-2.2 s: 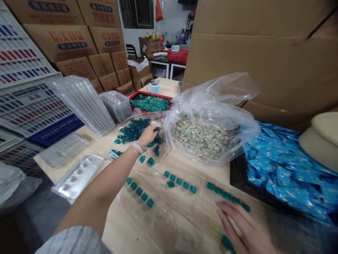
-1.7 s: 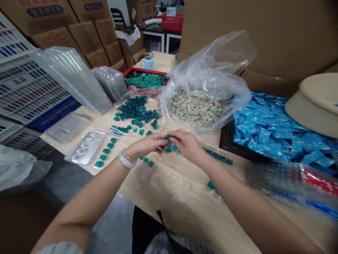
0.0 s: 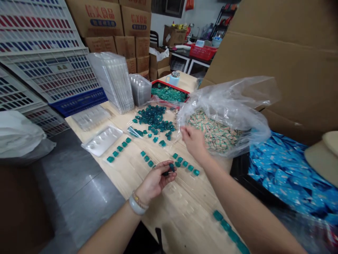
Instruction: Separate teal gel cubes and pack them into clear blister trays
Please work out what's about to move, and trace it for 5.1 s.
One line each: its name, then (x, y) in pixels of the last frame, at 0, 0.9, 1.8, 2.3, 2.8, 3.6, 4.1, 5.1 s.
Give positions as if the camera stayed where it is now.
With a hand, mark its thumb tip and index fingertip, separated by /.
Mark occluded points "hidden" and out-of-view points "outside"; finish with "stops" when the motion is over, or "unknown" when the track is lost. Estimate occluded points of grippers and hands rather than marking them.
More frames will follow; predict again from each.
teal gel cube: (172, 167) (190, 199) (192, 210) stops
teal gel cube: (177, 164) (177, 164) (177, 164) (179, 162) (191, 168) (187, 202) (187, 202) hidden
teal gel cube: hidden hidden hidden hidden hidden (177, 189) (181, 192) (186, 206)
left hand: (170, 168)/(171, 163) (196, 202)/(194, 210) (172, 165)/(172, 164) (176, 139)/(174, 140) (183, 136)/(184, 139) (180, 193)/(183, 191) (185, 198)/(181, 189) (190, 214)/(184, 214)
right hand: (182, 132)/(176, 131) (197, 208)/(192, 198) (195, 210)/(198, 201) (178, 168)/(176, 166) (191, 171)/(190, 167) (192, 205)/(186, 205) (187, 204)/(184, 194) (188, 211)/(187, 210)

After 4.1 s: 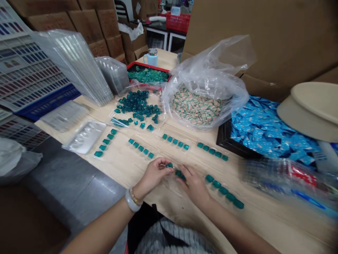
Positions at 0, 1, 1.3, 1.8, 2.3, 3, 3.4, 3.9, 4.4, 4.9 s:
teal gel cube: (170, 166) (175, 175) (175, 177) (170, 169) stops
teal gel cube: hidden hidden hidden hidden hidden (164, 145) (166, 148) (167, 158) (165, 166) (164, 165)
left hand: (174, 170)/(171, 163) (179, 181)/(175, 183) (174, 176)/(174, 182) (163, 175)/(166, 171) (145, 124)/(146, 124) (162, 147)/(168, 140) (164, 150)/(168, 144) (168, 158)/(167, 162) (157, 171)/(163, 169) (148, 127)/(149, 125)
right hand: (178, 174)/(175, 167) (178, 179)/(177, 179) (177, 183)/(173, 177) (170, 171)/(171, 169) (169, 154)/(167, 148) (163, 144)/(166, 146) (165, 149)/(168, 150) (167, 163)/(165, 156) (167, 168)/(167, 168) (161, 161)/(161, 155)

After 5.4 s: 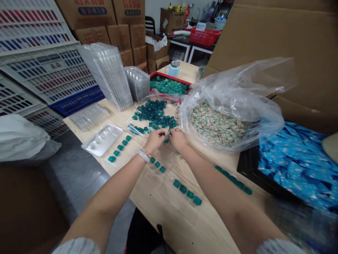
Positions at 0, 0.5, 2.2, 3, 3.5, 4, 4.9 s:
teal gel cube: (165, 134) (151, 176) hidden hidden hidden hidden hidden
clear blister tray of teal cubes: hidden hidden (237, 224) outside (319, 227) outside outside
left hand: (162, 136)/(165, 133) (152, 178)/(158, 171) unknown
right hand: (172, 135)/(171, 132) (175, 151)/(173, 148) outside unknown

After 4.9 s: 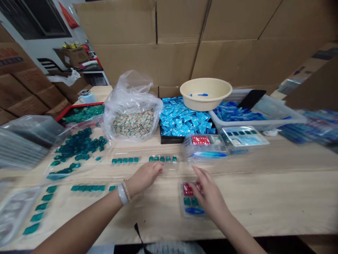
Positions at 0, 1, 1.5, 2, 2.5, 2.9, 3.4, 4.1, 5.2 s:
clear blister tray of teal cubes: (163, 159) (210, 149) (210, 148) (214, 141) (218, 129) (204, 200) (202, 205) stops
blister pack with red packet and blue applicator: (207, 146) (209, 147) (209, 146) (213, 140) (217, 129) (203, 198) (202, 202) stops
left hand: (162, 171)/(163, 171) (200, 142)/(197, 132) (200, 140)/(197, 135) (202, 132)/(199, 130) (196, 130)/(199, 128) (190, 188)/(186, 180) (210, 164)/(212, 158) (223, 140)/(218, 142) (218, 138)/(220, 139)
right hand: (194, 182)/(192, 169) (228, 143)/(226, 144) (228, 139)/(228, 140) (241, 132)/(234, 133) (241, 130)/(241, 129) (240, 151)/(243, 151) (229, 144)/(227, 144) (234, 141)/(232, 141) (226, 140)/(221, 136)

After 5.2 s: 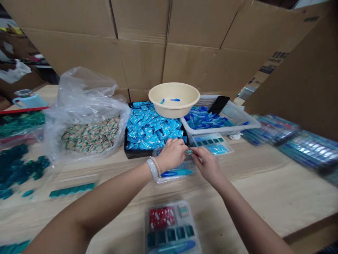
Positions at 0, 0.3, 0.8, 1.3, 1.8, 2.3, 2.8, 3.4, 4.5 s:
clear blister tray of teal cubes: (60, 238) (60, 238) (60, 238) (60, 238) (60, 238) (60, 238) (60, 238) (68, 231) (173, 167)
left hand: (185, 154)/(187, 153) (187, 153)/(188, 151) (178, 156)/(179, 154) (178, 156)/(178, 154) (177, 156)/(178, 154) (175, 156)/(175, 155) (127, 184)/(132, 177) (62, 216)/(66, 217) (160, 156)/(157, 152)
right hand: (193, 155)/(189, 150) (193, 155)/(191, 154) (188, 152)/(187, 155) (189, 154)/(186, 158) (186, 153)/(185, 158) (189, 154)/(184, 157) (179, 162)/(182, 162) (86, 210)/(79, 209) (191, 161)/(190, 163)

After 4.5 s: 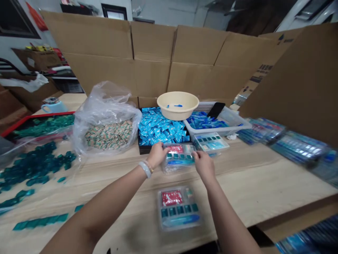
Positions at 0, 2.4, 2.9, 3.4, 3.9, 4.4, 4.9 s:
clear blister tray of teal cubes: (180, 157) (186, 152) (190, 156) (190, 153) (190, 155) (178, 216) (178, 220)
blister pack with red packet and blue applicator: (180, 155) (185, 152) (189, 155) (190, 152) (190, 153) (178, 211) (178, 216)
blister pack with blue packet and blue applicator: hidden (185, 170) (185, 170) (185, 170) (185, 170) (184, 162) (186, 162)
small beige and green sachet: hidden hidden (201, 150) (199, 147) (200, 147) (193, 202) (193, 206)
left hand: (170, 148)/(167, 146) (172, 149)/(176, 147) (180, 150)/(181, 147) (180, 149)/(183, 146) (179, 149)/(180, 146) (163, 203)/(156, 189) (180, 155)/(175, 148)

